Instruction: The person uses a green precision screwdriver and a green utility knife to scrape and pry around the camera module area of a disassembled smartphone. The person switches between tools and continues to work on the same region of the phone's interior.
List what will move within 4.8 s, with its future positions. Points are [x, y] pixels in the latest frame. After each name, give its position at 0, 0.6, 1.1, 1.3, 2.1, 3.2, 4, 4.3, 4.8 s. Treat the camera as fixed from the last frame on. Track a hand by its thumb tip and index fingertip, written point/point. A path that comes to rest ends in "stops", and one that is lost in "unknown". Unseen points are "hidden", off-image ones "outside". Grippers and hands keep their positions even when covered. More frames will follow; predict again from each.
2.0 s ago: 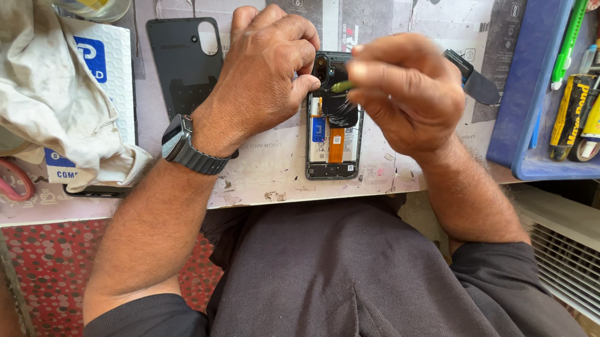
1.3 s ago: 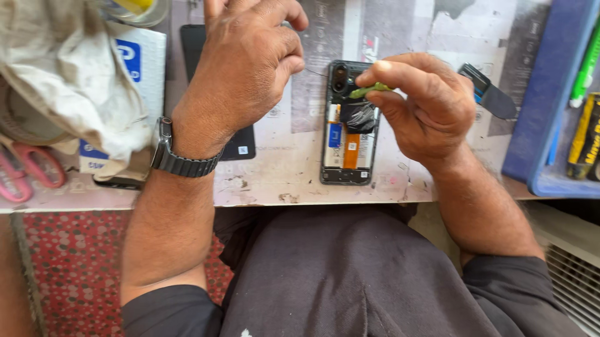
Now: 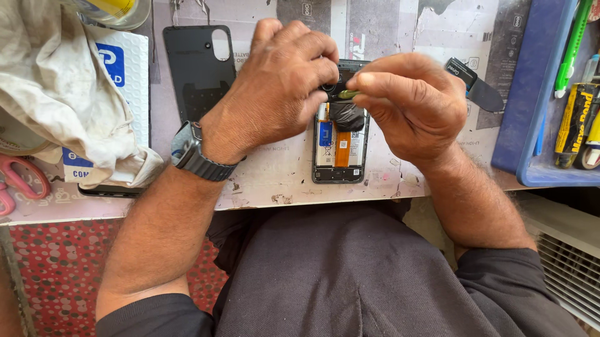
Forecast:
green precision screwdriver: [349, 94] [356, 93] [367, 87] [369, 86] [401, 89] [371, 96] [381, 83] [382, 87] [382, 89]
left hand: [324, 89]/[332, 83] [326, 93]/[338, 85] [326, 92]/[338, 85] [327, 90]/[337, 85] [295, 79]/[297, 71] [339, 119]/[343, 86] [337, 111]/[342, 75] stops
right hand: [354, 98]/[359, 74] [358, 110]/[367, 82] [366, 89]/[372, 61] [369, 87]/[378, 60] [395, 93]/[418, 67] [384, 95]/[382, 82] [386, 84]/[389, 62] [384, 90]/[390, 68] [384, 94]/[399, 70]

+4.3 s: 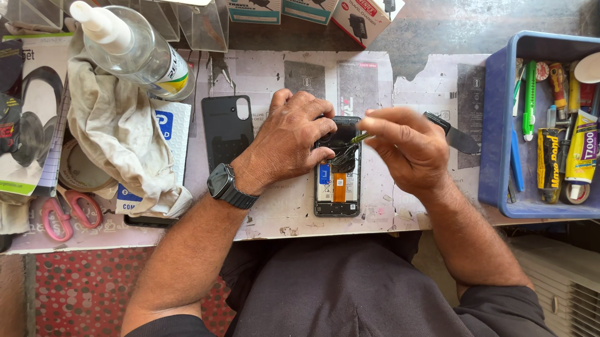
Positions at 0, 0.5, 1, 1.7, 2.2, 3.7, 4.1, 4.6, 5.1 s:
green precision screwdriver: [362, 138] [361, 139] [361, 140] [362, 140] [362, 141] [361, 142] [363, 141] [369, 135] [398, 128]
left hand: [333, 160]/[334, 131] [333, 159]/[334, 134] [333, 152]/[334, 132] [332, 152]/[334, 134] [333, 153]/[334, 134] [332, 152]/[334, 132] [335, 154]/[336, 133] [336, 152]/[336, 136] [299, 127]/[296, 130]
right hand: [365, 140]/[365, 124] [364, 143]/[371, 125] [363, 144]/[367, 128] [365, 142]/[367, 129] [364, 143]/[366, 129] [362, 147]/[365, 133] [364, 145]/[369, 129] [372, 134]/[378, 120] [407, 127]/[416, 107]

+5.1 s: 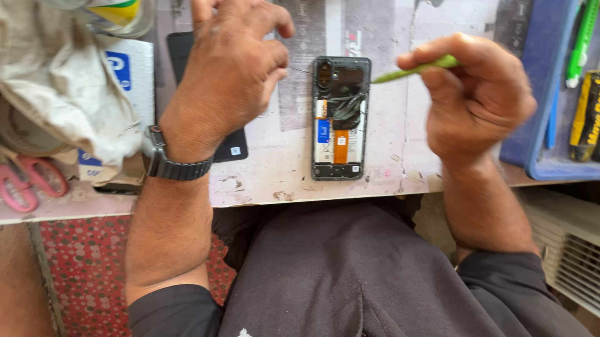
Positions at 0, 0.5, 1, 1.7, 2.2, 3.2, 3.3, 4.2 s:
green precision screwdriver: [419, 69] [415, 77] [402, 83] [399, 80] [375, 89] [379, 87] stops
left hand: [285, 69]/[282, 73] [258, 63]/[256, 66] [335, 114]/[340, 92] [328, 116]/[344, 112] stops
right hand: [431, 67]/[450, 37] [426, 75]/[450, 49] [398, 88]/[423, 63] [395, 86]/[415, 62] [378, 89]/[392, 71] [379, 93]/[391, 72] [387, 89]/[390, 66] [386, 93]/[390, 73]

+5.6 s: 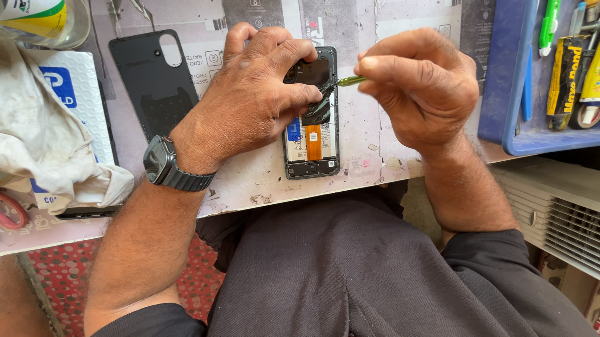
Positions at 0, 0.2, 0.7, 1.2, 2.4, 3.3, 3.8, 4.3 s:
green precision screwdriver: [353, 81] [354, 81] [355, 81] [357, 81] [369, 70] [307, 79] [306, 81] [289, 99]
left hand: [303, 110]/[318, 101] [302, 112]/[318, 102] [304, 111]/[319, 101] [303, 113]/[316, 102] [310, 106]/[314, 93] [243, 92]/[240, 83] [287, 110]/[292, 69] [292, 116]/[290, 59]
right hand: [360, 83]/[364, 61] [358, 84]/[363, 60] [360, 86]/[362, 64] [362, 82]/[367, 60] [375, 69]/[386, 42] [310, 81]/[318, 53] [312, 82]/[320, 55] [298, 96]/[293, 83]

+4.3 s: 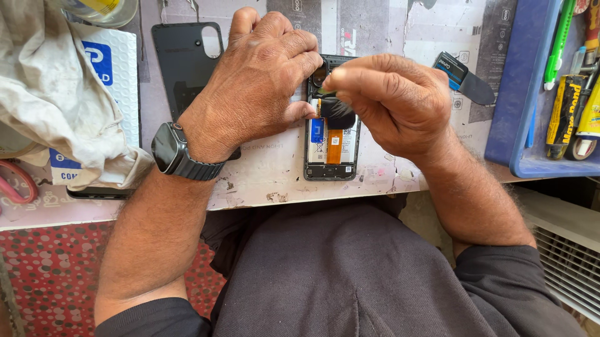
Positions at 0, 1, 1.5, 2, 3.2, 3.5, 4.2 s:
green precision screwdriver: [327, 92] [329, 83] [329, 79] [336, 79] [331, 86] [324, 85] [330, 82]
left hand: [315, 113]/[321, 59] [309, 116]/[324, 59] [309, 117]/[325, 56] [308, 119]/[321, 59] [241, 11]/[258, 3] [271, 29]/[282, 31] [312, 101]/[320, 60]
right hand: [335, 90]/[335, 76] [331, 95]/[329, 73] [335, 83]/[335, 58] [335, 87]/[338, 61] [331, 96]/[331, 70] [329, 86]/[327, 71] [334, 79]/[332, 63]

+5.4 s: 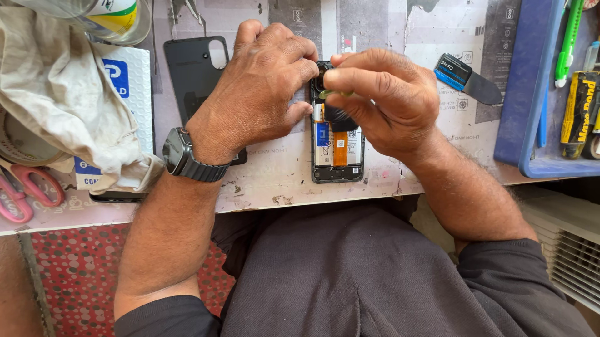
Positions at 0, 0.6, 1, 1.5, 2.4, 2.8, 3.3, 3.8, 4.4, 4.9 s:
green precision screwdriver: [330, 94] [332, 94] [335, 92] [351, 75] [419, 42] [475, 124] [531, 207] hidden hidden hidden
left hand: [313, 109]/[318, 73] [314, 104]/[316, 74] [309, 94]/[317, 74] [311, 90]/[307, 93] [286, 74]/[294, 59] [274, 58]/[277, 47] [275, 61]/[274, 55] [286, 52]/[284, 50] [304, 52]/[301, 44] [309, 85]/[307, 69]
right hand: [326, 101]/[329, 77] [333, 94]/[338, 73] [340, 89]/[343, 73] [358, 77]/[371, 48] [419, 55]/[435, 14] [436, 105]/[440, 83] [454, 130]/[453, 115] [441, 131]/[435, 122] [411, 146]/[403, 146] [439, 102]/[430, 108]

